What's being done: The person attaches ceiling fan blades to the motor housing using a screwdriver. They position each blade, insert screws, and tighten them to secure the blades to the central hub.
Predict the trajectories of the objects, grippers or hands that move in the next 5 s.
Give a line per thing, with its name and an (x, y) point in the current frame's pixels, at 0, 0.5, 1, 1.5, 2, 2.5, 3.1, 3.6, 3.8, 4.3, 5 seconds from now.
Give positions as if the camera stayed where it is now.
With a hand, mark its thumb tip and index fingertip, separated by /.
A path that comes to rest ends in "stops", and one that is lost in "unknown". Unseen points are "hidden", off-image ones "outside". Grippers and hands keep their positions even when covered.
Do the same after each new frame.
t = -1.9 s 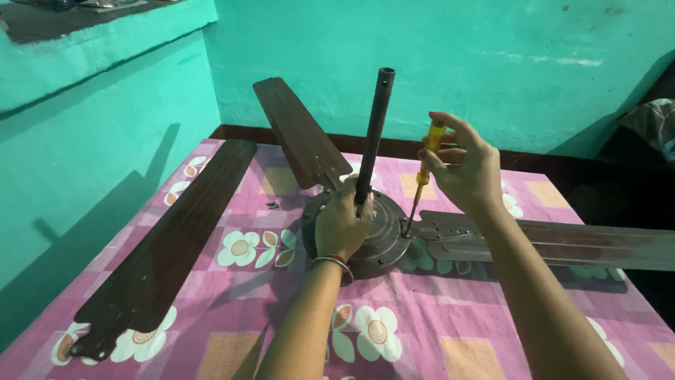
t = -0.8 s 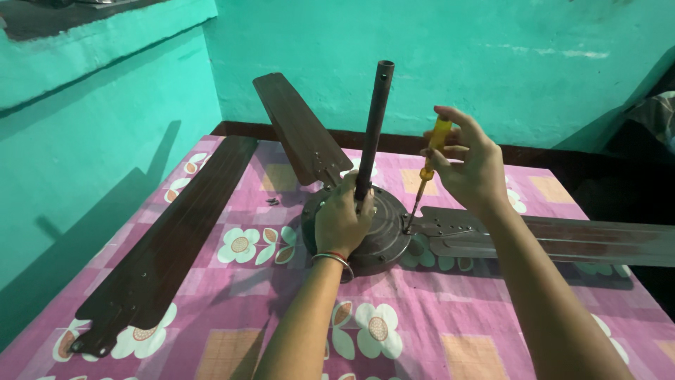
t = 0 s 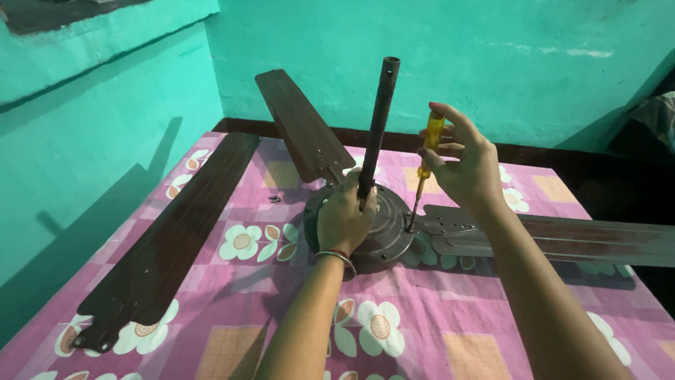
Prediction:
yellow-handled screwdriver: (425, 168) (430, 168) (433, 170) (430, 170) (449, 180) (430, 182) (431, 162) (425, 155) (429, 155) (433, 158) (438, 154)
left hand: (373, 190)/(365, 173) (373, 189)/(364, 172) (372, 189)/(363, 170) (373, 189)/(364, 171) (393, 202)/(372, 168) (443, 194)/(438, 130) (445, 162)/(436, 106) (443, 163)/(437, 105) (445, 164)/(445, 105) (448, 166)/(449, 105) (444, 153)/(453, 105)
right hand: (424, 153)/(433, 106) (431, 154)/(442, 105) (435, 155)/(450, 103) (430, 156)/(450, 104) (446, 169)/(470, 137) (459, 186)/(477, 162) (458, 237)/(455, 235) (441, 251)/(444, 233) (445, 255)/(445, 235) (451, 237)/(451, 233) (451, 236)/(450, 231)

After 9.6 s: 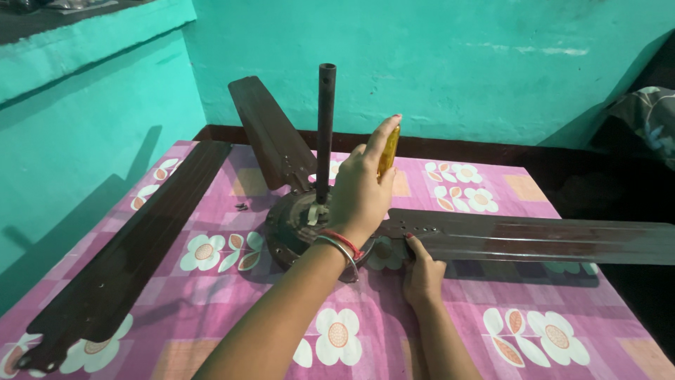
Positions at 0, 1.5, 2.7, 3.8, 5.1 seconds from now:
yellow-handled screwdriver: (386, 163) (390, 162) (348, 242) (332, 317) (332, 317)
left hand: (394, 167)/(396, 114) (400, 166)/(398, 108) (356, 238)/(331, 196) (269, 239)/(261, 245) (281, 233)/(282, 252)
right hand: (411, 237)/(416, 232) (401, 236)/(400, 233) (419, 231)/(398, 228) (398, 236)/(394, 236) (372, 246)/(370, 254)

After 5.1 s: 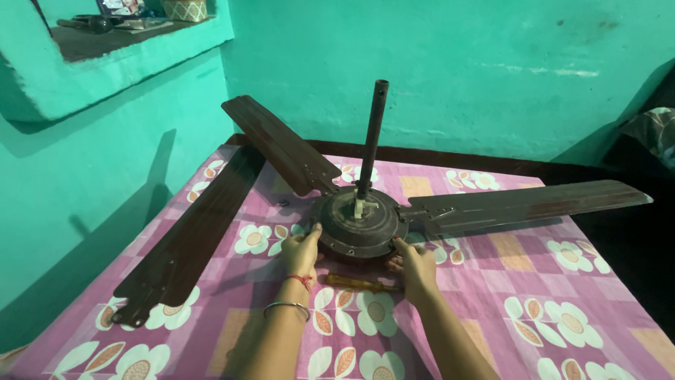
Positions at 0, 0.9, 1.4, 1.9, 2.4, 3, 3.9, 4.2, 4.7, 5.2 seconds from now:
left hand: (318, 224)/(318, 240) (321, 224)/(318, 235) (323, 232)/(306, 243) (324, 237)/(316, 226) (336, 249)/(313, 251) (317, 219)/(314, 218) (321, 241)/(318, 240) (325, 246)/(323, 251) (278, 223)/(269, 222) (197, 246)/(153, 235)
right hand: (398, 238)/(395, 246) (396, 238)/(391, 244) (401, 237)/(396, 244) (401, 238)/(396, 242) (401, 238)/(397, 239) (401, 241)/(395, 242) (397, 238)/(397, 234) (398, 233)/(396, 227) (364, 221)/(369, 199) (265, 224)/(259, 215)

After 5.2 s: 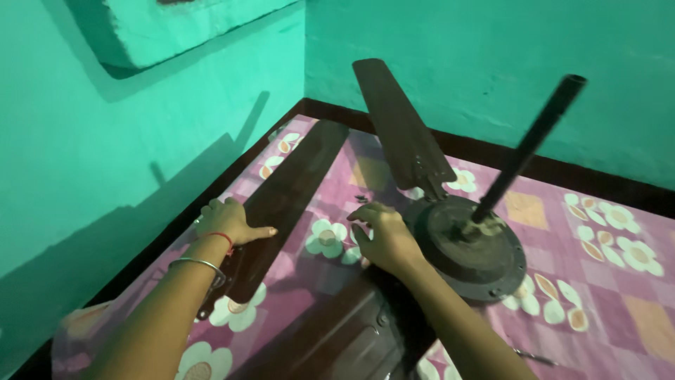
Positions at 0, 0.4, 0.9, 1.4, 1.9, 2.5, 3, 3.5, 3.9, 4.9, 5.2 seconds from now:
dark brown fan blade: (278, 205) (268, 185) (272, 188) (260, 137) hidden outside outside outside outside (629, 306) (629, 306)
left hand: (274, 233)/(232, 211) (274, 235)/(227, 219) (267, 207)/(239, 211) (246, 138)/(214, 178) (418, 71)/(346, 119) (644, 215)/(597, 199) (559, 250)/(527, 239) (505, 253)/(508, 248) (508, 253)/(510, 248) (358, 201)/(359, 180) (331, 216)/(339, 194)
right hand: (355, 230)/(350, 217) (298, 232)/(293, 220) (299, 237)/(292, 222) (318, 193)/(293, 155) (419, 220)/(379, 178) (593, 286)/(584, 249) (637, 339)/(622, 292) (626, 336)/(603, 291) (616, 329)/(600, 283) (423, 232)/(413, 207) (390, 207)/(376, 199)

